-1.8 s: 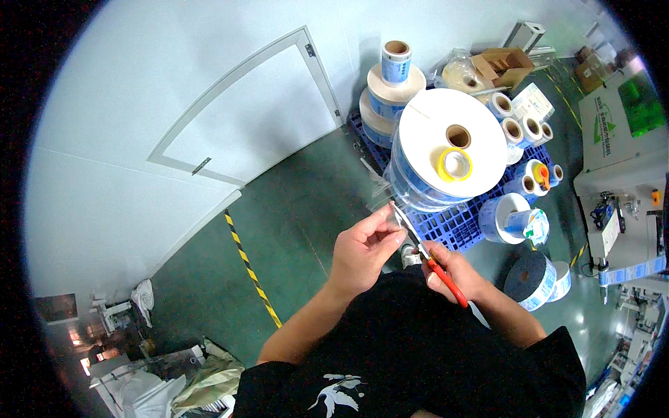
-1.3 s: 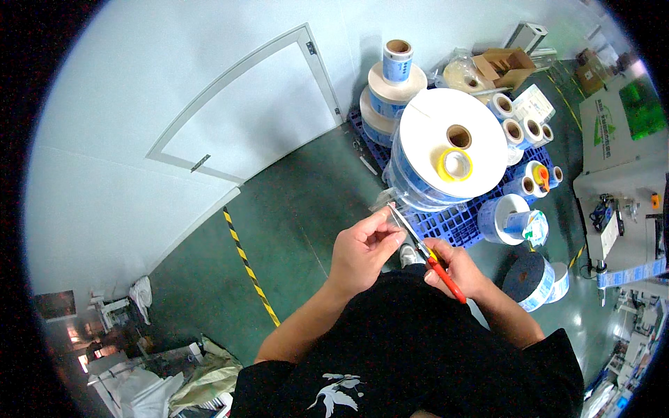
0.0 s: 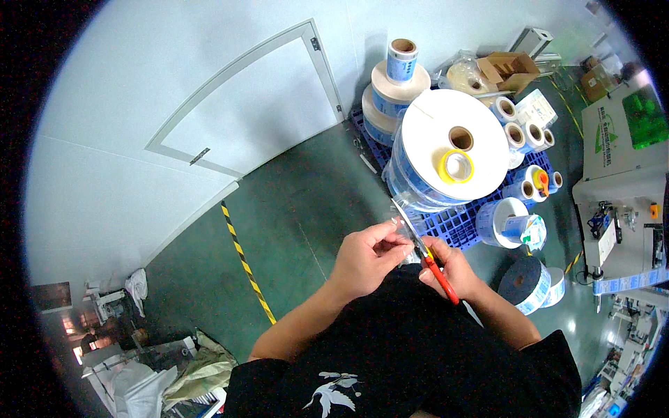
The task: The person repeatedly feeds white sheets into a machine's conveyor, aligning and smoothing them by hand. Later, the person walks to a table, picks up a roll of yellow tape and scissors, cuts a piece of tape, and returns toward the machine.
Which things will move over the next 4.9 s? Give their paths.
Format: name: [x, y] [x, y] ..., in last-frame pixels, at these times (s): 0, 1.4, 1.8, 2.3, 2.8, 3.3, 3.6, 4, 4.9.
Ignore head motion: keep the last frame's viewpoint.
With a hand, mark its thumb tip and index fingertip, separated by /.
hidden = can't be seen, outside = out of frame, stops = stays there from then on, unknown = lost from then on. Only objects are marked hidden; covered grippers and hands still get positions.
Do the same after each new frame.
scissors with red and yellow handles: [425, 254] [414, 261] [441, 241] [486, 165] [489, 161] [483, 163] [483, 163] [486, 170] [503, 202]
short piece of clear tape: hidden [335, 175] [302, 165] [326, 213] [345, 205] [352, 203] [348, 207] [331, 189] [335, 141]
long strip of clear tape: [405, 226] [392, 226] [365, 206] [371, 241] [393, 238] [403, 234] [400, 235] [400, 219] [390, 188]
left hand: [406, 251]/[403, 221] [373, 211]/[321, 169] [345, 196]/[290, 162] [359, 251]/[314, 210] [379, 247]/[334, 201] [383, 248]/[337, 198] [381, 249]/[335, 201] [369, 242]/[315, 186] [359, 208]/[315, 133]
right hand: [416, 278]/[420, 243] [407, 295]/[416, 251] [438, 256]/[454, 232] [481, 169]/[491, 159] [459, 165]/[464, 152] [487, 174]/[497, 168] [487, 169]/[498, 163] [487, 171]/[500, 167] [497, 228]/[492, 202]

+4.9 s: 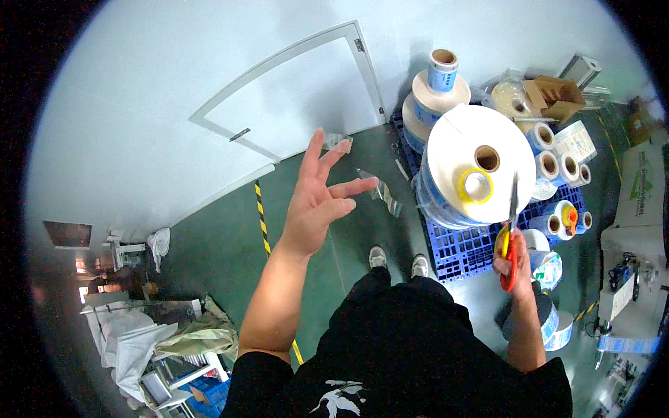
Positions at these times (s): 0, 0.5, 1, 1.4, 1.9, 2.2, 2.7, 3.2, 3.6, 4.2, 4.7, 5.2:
scissors with red and yellow handles: [511, 230] [436, 272] [434, 272] [433, 273] [434, 273] [435, 273] [433, 277] [503, 220] [507, 186] stops
yellow tape roll: [475, 186] [475, 186] [475, 186] [475, 186] [475, 186] [475, 186] [475, 186] [475, 186] [475, 186] [476, 186] [471, 201] [427, 376]
short piece of clear tape: [336, 141] [362, 141] [356, 147] [359, 150] [362, 154] [365, 155] [371, 157] [342, 169] [351, 205] [379, 211] [384, 221] hidden
long strip of clear tape: [382, 192] [397, 207] [392, 212] [394, 215] [396, 219] [399, 220] [398, 216] [374, 223] [377, 251] [390, 261] [384, 270] hidden
left hand: [346, 206]/[321, 131] [350, 213]/[345, 128] [343, 223]/[345, 134] unknown
right hand: [501, 257]/[503, 229] [443, 307]/[425, 270] [441, 308]/[425, 264] [440, 310]/[426, 264] [437, 310]/[427, 264] [437, 309]/[427, 266] [434, 317]/[426, 272] [496, 235]/[512, 223] [504, 194]/[516, 185] [463, 198]/[474, 180] [464, 222]/[464, 196] [419, 375]/[437, 377]

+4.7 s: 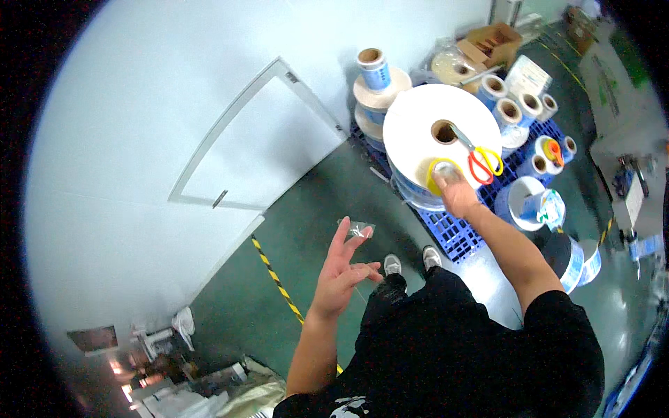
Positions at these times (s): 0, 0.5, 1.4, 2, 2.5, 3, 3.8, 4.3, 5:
yellow tape roll: [444, 177] [477, 359] outside outside outside outside outside hidden hidden
left hand: [364, 272]/[346, 223] [400, 279]/[411, 250] [516, 336]/[511, 333] [579, 378]/[579, 373] [579, 380]/[579, 374] [598, 405]/[598, 403] [602, 414]/[602, 411] unknown
right hand: [446, 199]/[436, 175] [465, 358]/[484, 354] outside outside/[483, 417] outside outside outside unknown

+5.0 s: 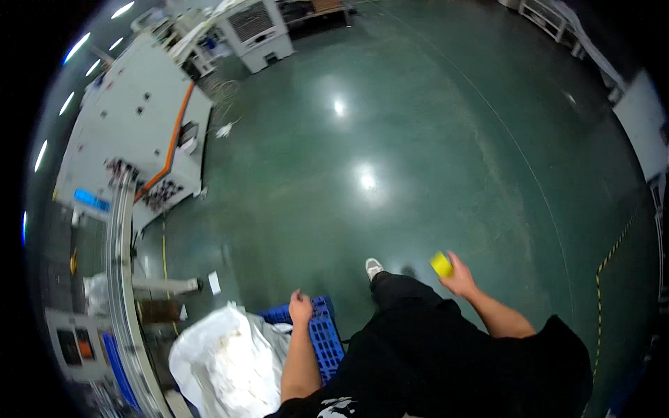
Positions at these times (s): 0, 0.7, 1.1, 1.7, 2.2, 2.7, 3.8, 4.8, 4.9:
yellow tape roll: [441, 264] [247, 69] [247, 49] [225, 37] [218, 30] [207, 35] [183, 37] stops
short piece of clear tape: hidden hidden [223, 89] [212, 46] [212, 35] [195, 41] [172, 41] [177, 36] [177, 35]
left hand: [308, 301]/[302, 297] [236, 193]/[228, 195] [227, 90]/[221, 90] [212, 46]/[212, 49] [210, 34]/[212, 37] [202, 36]/[194, 45] [182, 39]/[171, 42] [184, 33]/[176, 37] [184, 33]/[176, 36]
right hand: [441, 279]/[449, 254] [251, 76]/[257, 58] [258, 40]/[251, 44] [232, 29]/[224, 34] [224, 24]/[219, 30] [213, 30]/[206, 36] [187, 37]/[186, 36] [189, 32]/[188, 31] [190, 31]/[189, 30]

